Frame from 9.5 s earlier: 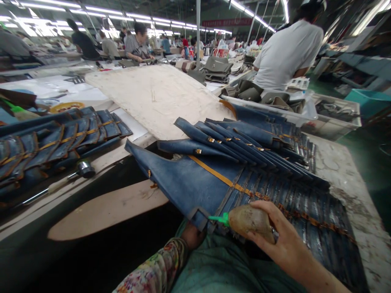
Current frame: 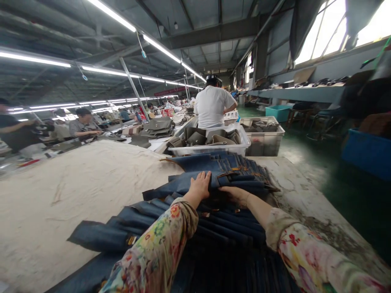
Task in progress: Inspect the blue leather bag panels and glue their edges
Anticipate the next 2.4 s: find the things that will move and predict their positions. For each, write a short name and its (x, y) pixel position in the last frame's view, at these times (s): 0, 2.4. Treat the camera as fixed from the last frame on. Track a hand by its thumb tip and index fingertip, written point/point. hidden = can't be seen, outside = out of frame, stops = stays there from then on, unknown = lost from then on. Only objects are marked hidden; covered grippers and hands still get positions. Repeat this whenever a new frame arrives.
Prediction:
stack of blue leather panels: (217, 177) (106, 128)
left hand: (210, 194)/(210, 173) outside
right hand: (220, 190)/(219, 190) (54, 23)/(37, 27)

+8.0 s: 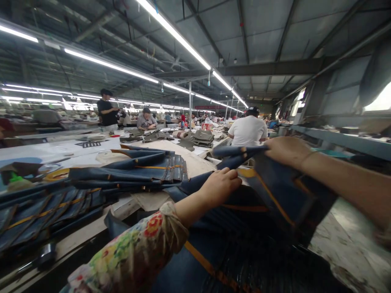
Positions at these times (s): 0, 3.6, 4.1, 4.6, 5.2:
small bunch of blue leather panels: (281, 183) (147, 164) stops
left hand: (237, 186)/(237, 186) (179, 205)/(182, 197) outside/(207, 280) outside outside

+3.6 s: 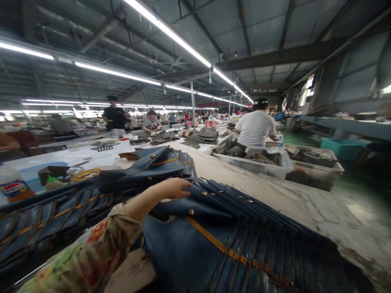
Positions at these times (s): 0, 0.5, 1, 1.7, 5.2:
fanned stack of blue leather panels with tan straps: (211, 240) (211, 240) (211, 240) (211, 240) (216, 217)
left hand: (190, 194)/(192, 188) (211, 273)/(219, 252) outside outside unknown

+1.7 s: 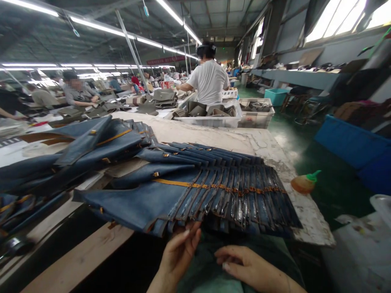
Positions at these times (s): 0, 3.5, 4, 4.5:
fanned stack of blue leather panels with tan straps: (177, 189) (179, 165) (219, 109) (229, 127)
right hand: (223, 268)/(213, 258) (189, 143)/(187, 137) (238, 86)/(235, 77) (230, 126)/(234, 121)

